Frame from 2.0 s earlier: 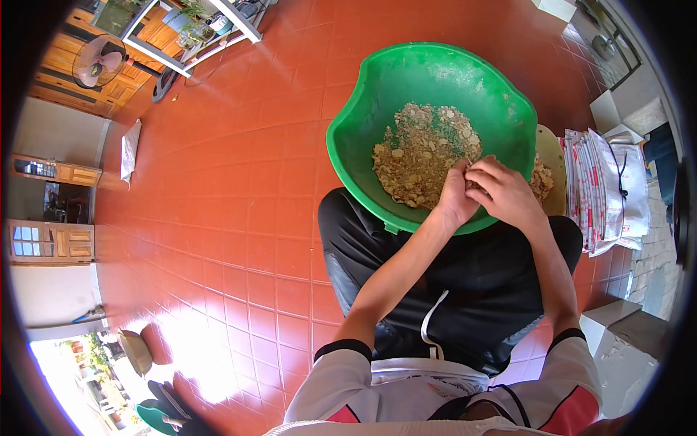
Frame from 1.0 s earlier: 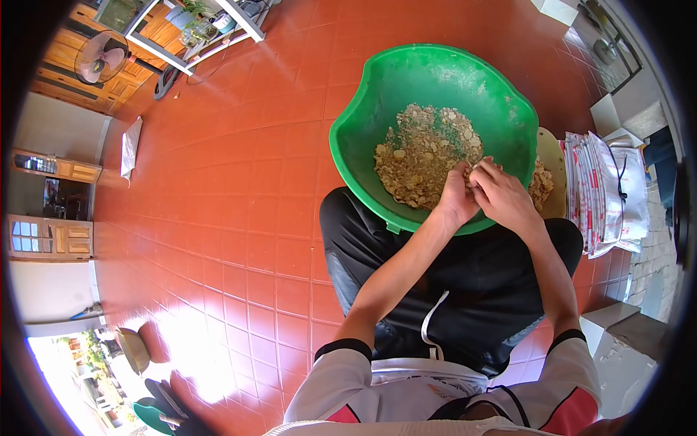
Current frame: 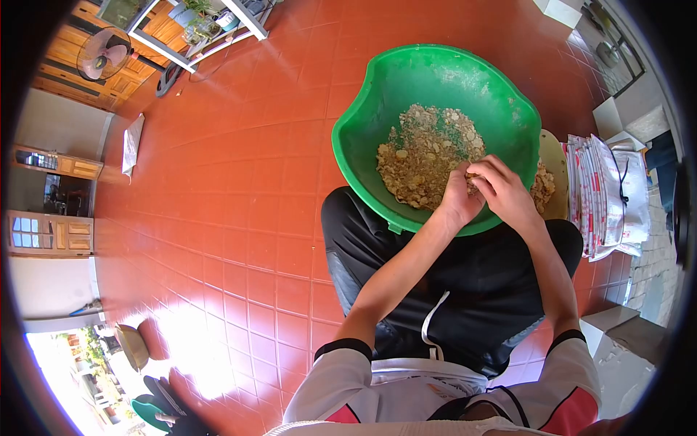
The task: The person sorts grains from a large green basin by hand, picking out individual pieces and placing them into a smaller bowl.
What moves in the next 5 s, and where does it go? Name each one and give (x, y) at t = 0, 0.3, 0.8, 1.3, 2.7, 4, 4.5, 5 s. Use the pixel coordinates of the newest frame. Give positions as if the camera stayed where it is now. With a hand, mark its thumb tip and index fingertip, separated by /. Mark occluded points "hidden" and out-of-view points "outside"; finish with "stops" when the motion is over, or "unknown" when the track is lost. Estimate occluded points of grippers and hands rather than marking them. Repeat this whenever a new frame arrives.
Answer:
small pale grain piece: hidden (476, 175) (511, 154) (542, 135) hidden hidden hidden hidden
left hand: (466, 162)/(478, 163) (468, 162)/(478, 163) (468, 162)/(477, 164) (470, 160)/(489, 162) (470, 162)/(494, 160) (468, 161)/(480, 164) (467, 162)/(481, 162) (470, 163)/(490, 161)
right hand: (476, 180)/(473, 171) (477, 181)/(472, 170) (485, 180)/(478, 172) (545, 141)/(545, 123) (475, 189)/(476, 175) (476, 183)/(477, 172) (497, 166)/(499, 158) (573, 159)/(575, 158)

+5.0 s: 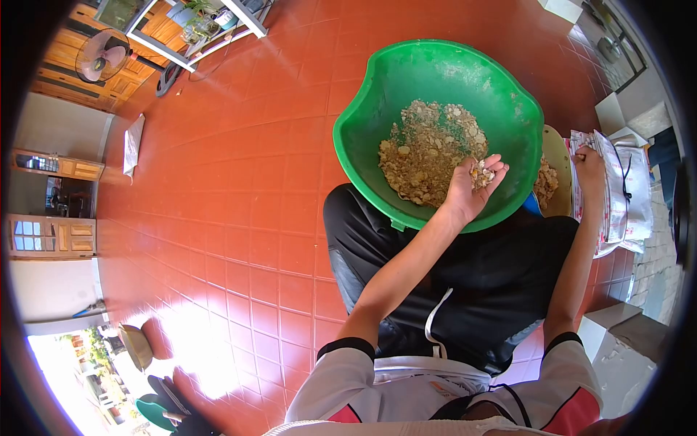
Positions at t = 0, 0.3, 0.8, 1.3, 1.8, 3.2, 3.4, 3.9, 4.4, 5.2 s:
right hand: (576, 155)/(578, 154) (573, 162)/(576, 153) (479, 186)/(475, 173) (477, 184)/(478, 177) (483, 179)/(481, 170) (573, 157)/(571, 159) (566, 178)/(566, 179) (490, 168)/(492, 155) (481, 177)/(482, 168) (485, 180)/(483, 169)

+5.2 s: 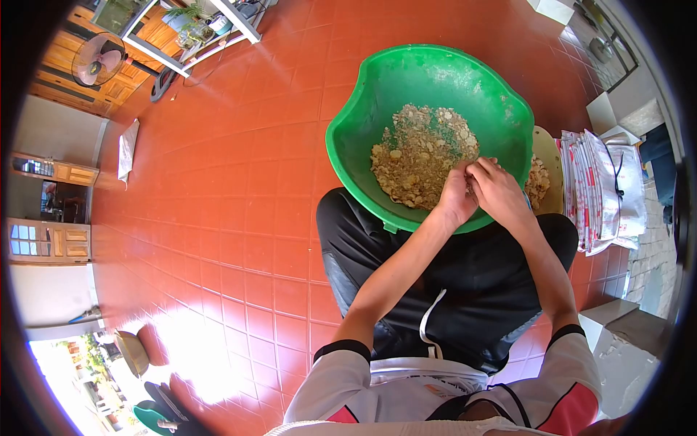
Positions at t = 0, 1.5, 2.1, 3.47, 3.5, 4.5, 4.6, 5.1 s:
left hand: (469, 158)/(490, 158) (487, 163)/(492, 162) (468, 160)/(477, 161) stops
right hand: (475, 181)/(473, 171) (527, 155)/(531, 143) (486, 173)/(486, 165) (483, 174)/(479, 169) (484, 174)/(480, 168) (557, 141)/(555, 136) (576, 146)/(575, 143) (578, 162)/(577, 157)

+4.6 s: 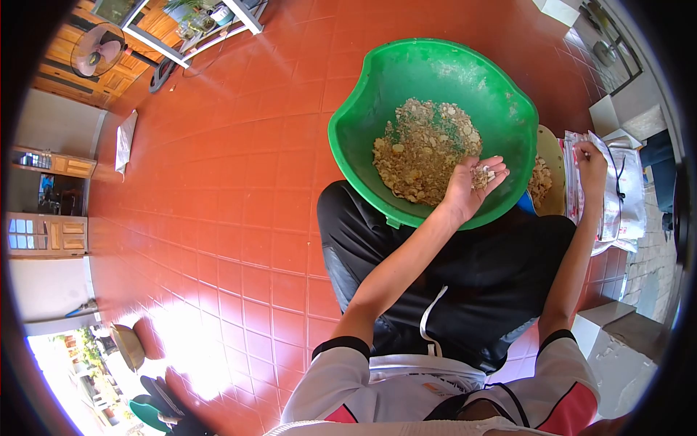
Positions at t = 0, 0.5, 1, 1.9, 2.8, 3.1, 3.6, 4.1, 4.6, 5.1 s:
left hand: (477, 157)/(497, 160) (477, 158)/(497, 162) (476, 157)/(495, 159) (472, 158)/(493, 157) (474, 156)/(497, 156) (472, 158)/(489, 158) (473, 158)/(486, 158) (475, 157)/(493, 159) (468, 157)/(483, 159) (470, 156)/(494, 153)
right hand: (580, 147)/(579, 143) (580, 163)/(580, 158) (513, 155)/(516, 148) (479, 181)/(482, 177) (476, 182)/(475, 176) (484, 177)/(485, 175) (494, 165)/(498, 163) (569, 156)/(572, 151) (478, 178)/(485, 159) (477, 183)/(472, 170)

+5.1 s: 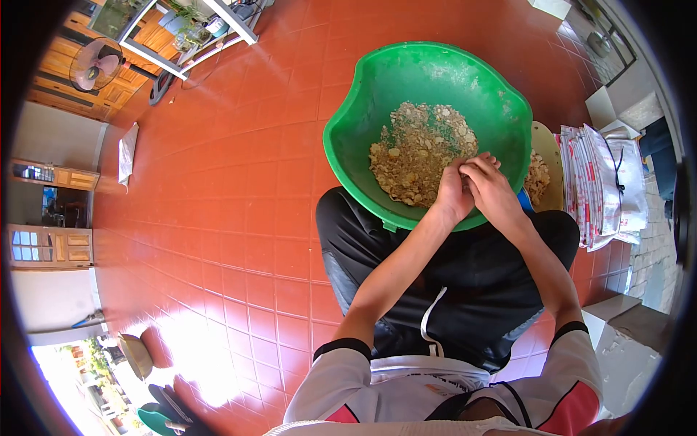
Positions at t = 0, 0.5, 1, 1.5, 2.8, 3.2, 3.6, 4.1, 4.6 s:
handful of tan grain flakes: (465, 179) (468, 180) (468, 180) (471, 179) (451, 165) (389, 139) (380, 136) (437, 151) (448, 155)
left hand: (463, 157)/(487, 153) (461, 159)/(482, 153) (463, 157)/(482, 153) (463, 158)/(473, 158) (445, 149)/(463, 139) (375, 126)/(386, 101) (361, 125)/(370, 98) (427, 131)/(443, 111) (439, 139)/(456, 118)
right hand: (471, 183)/(465, 171) (473, 180)/(468, 171) (472, 179)/(466, 171) (477, 175)/(468, 166) (564, 143)/(563, 139) (568, 165)/(569, 160) (548, 139)/(550, 131) (473, 156)/(478, 141) (467, 172)/(471, 155)

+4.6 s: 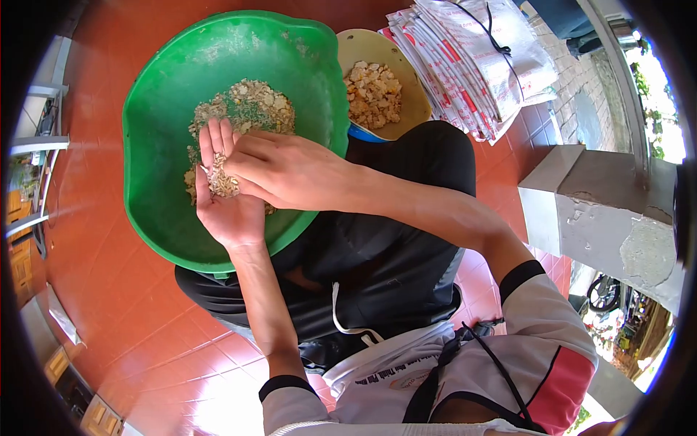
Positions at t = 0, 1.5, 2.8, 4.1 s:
handful of tan grain flakes: (221, 177) (268, 175) (271, 178) (266, 184)
left hand: (198, 170)/(205, 125) (247, 154)/(271, 132) (247, 154)/(267, 132) (235, 155)/(261, 127)
right hand: (248, 187)/(233, 169) (386, 56)/(383, 54) (261, 179)/(251, 174) (257, 181)/(255, 174)

